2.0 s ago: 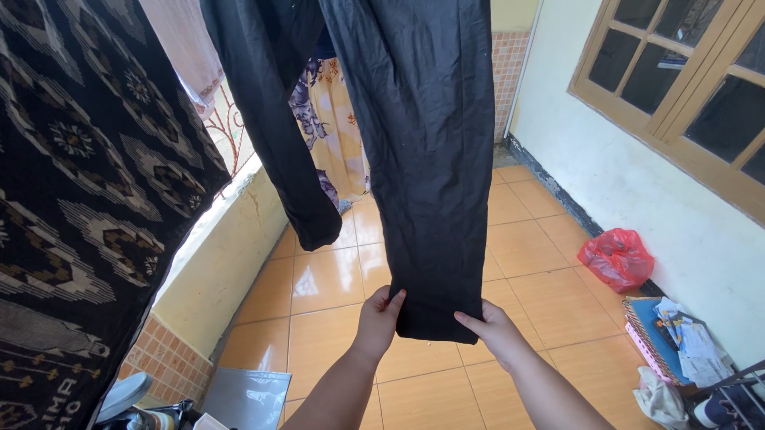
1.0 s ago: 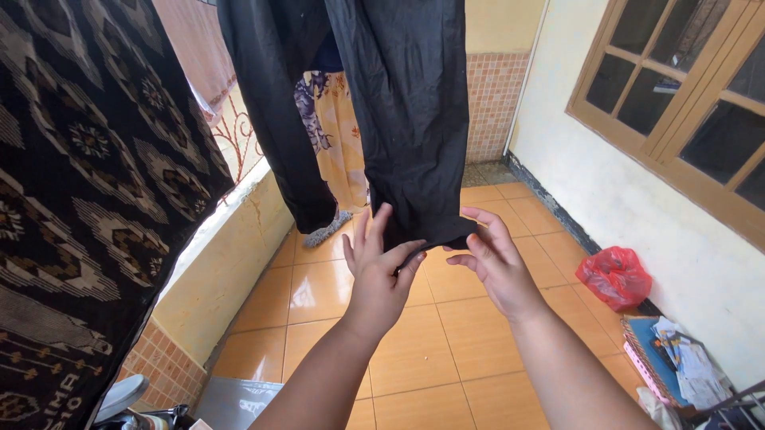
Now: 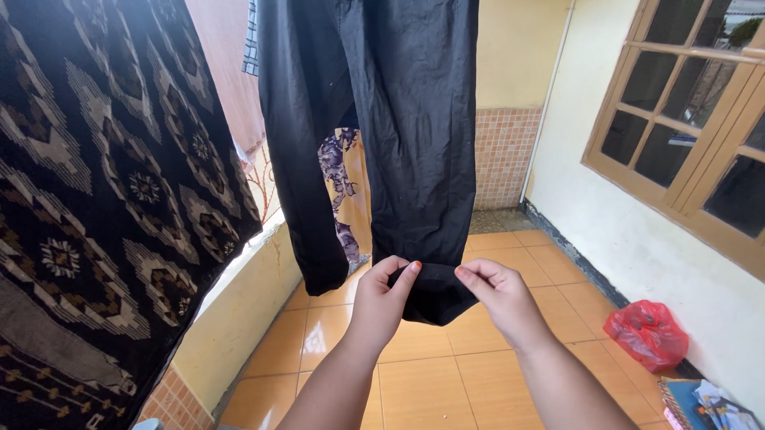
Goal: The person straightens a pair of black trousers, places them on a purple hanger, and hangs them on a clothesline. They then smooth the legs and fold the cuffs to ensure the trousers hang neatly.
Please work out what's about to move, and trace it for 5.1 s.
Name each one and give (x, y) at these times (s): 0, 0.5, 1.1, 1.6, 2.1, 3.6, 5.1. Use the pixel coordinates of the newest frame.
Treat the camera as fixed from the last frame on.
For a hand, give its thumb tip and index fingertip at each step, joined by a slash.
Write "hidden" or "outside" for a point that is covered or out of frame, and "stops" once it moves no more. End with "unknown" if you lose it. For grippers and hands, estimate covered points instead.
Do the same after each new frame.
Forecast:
black trousers: (409, 125) (407, 128) (411, 147) (417, 158) (418, 169) (375, 167) (387, 128)
left hand: (415, 264)/(419, 275) (421, 284)/(422, 281) (366, 356)/(379, 308) (381, 405)/(397, 354) (378, 417)/(373, 376) outside/(371, 390) (411, 349)/(420, 315)
right hand: (460, 269)/(451, 276) (447, 306)/(442, 296) (490, 347)/(464, 310) (480, 401)/(453, 348) outside/(449, 385) (373, 340)/(375, 329) (429, 150)/(430, 147)

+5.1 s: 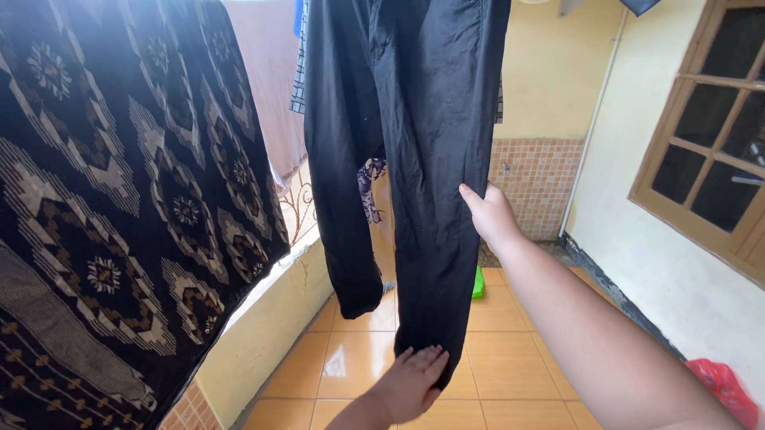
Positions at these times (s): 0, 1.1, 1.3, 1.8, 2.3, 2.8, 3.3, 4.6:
black trousers: (421, 161) (431, 152) (428, 142) (428, 141) (429, 134) (431, 134) (441, 148) (437, 165)
left hand: (436, 390)/(446, 354) (401, 87)/(392, 103) (394, 78)/(379, 96) (414, 110)/(417, 115) (414, 140)/(418, 145) (423, 178)/(425, 182) (434, 217)/(434, 226) (364, 245)/(356, 236)
right hand: (462, 185)/(463, 181) (497, 45)/(503, 51) (522, 21)/(523, 45) (490, 77)/(502, 94) (481, 123)/(494, 136) (482, 165)/(495, 179) (501, 200)/(513, 209) (512, 255)/(538, 234)

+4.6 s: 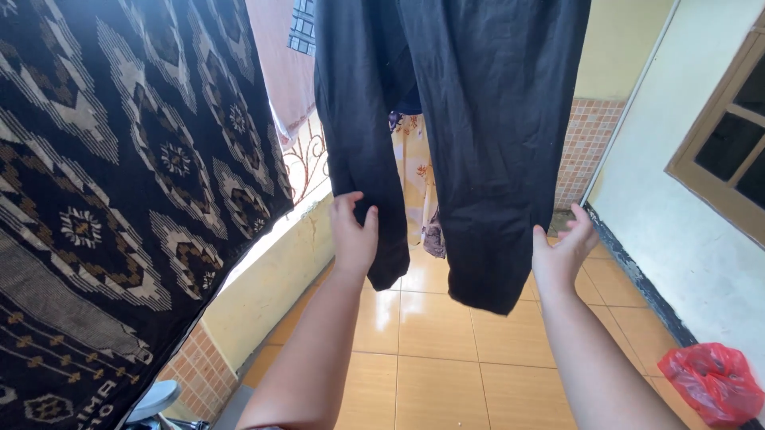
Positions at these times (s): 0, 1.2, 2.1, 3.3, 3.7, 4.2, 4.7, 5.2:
black trousers: (460, 119) (447, 102) (398, 101) (388, 111) (380, 138) (390, 155) (387, 160) (372, 173)
left hand: (371, 208)/(362, 197) (309, 126)/(322, 139) (318, 132)/(313, 128) (339, 244)/(329, 225) (340, 301)/(341, 282) (352, 330)/(349, 331) (330, 345)/(338, 357) (349, 368)/(348, 367)
right hand: (536, 229)/(569, 207) (356, 144)/(358, 140) (418, 164)/(414, 160) (350, 236)/(355, 229) (371, 298)/(366, 298) (376, 319)/(390, 313) (383, 343)/(391, 340) (357, 427)/(384, 347)

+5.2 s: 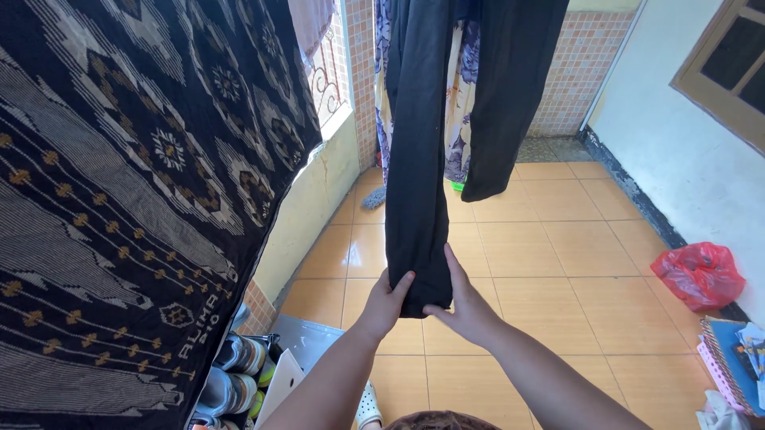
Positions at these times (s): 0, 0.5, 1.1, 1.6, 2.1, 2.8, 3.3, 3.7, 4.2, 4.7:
black trousers: (424, 78) (423, 80) (433, 76) (433, 72) (437, 28) (472, 29) (505, 35) (502, 26) (515, 67) (523, 103)
left hand: (414, 265)/(407, 269) (380, 250)/(376, 257) (402, 269)/(394, 271) (398, 239)/(400, 244) (394, 165)/(407, 176) (425, 136)/(427, 143) (442, 159)/(434, 156) (473, 194)/(486, 172) (487, 255)/(488, 222) (501, 284)/(497, 285)
right hand: (430, 310)/(447, 244) (462, 292)/(446, 260) (440, 302)/(453, 251) (447, 267)/(440, 271) (435, 254)/(436, 253) (451, 163)/(446, 165) (477, 165)/(477, 167) (481, 188)/(482, 178) (518, 223)/(521, 228) (546, 284)/(540, 279)

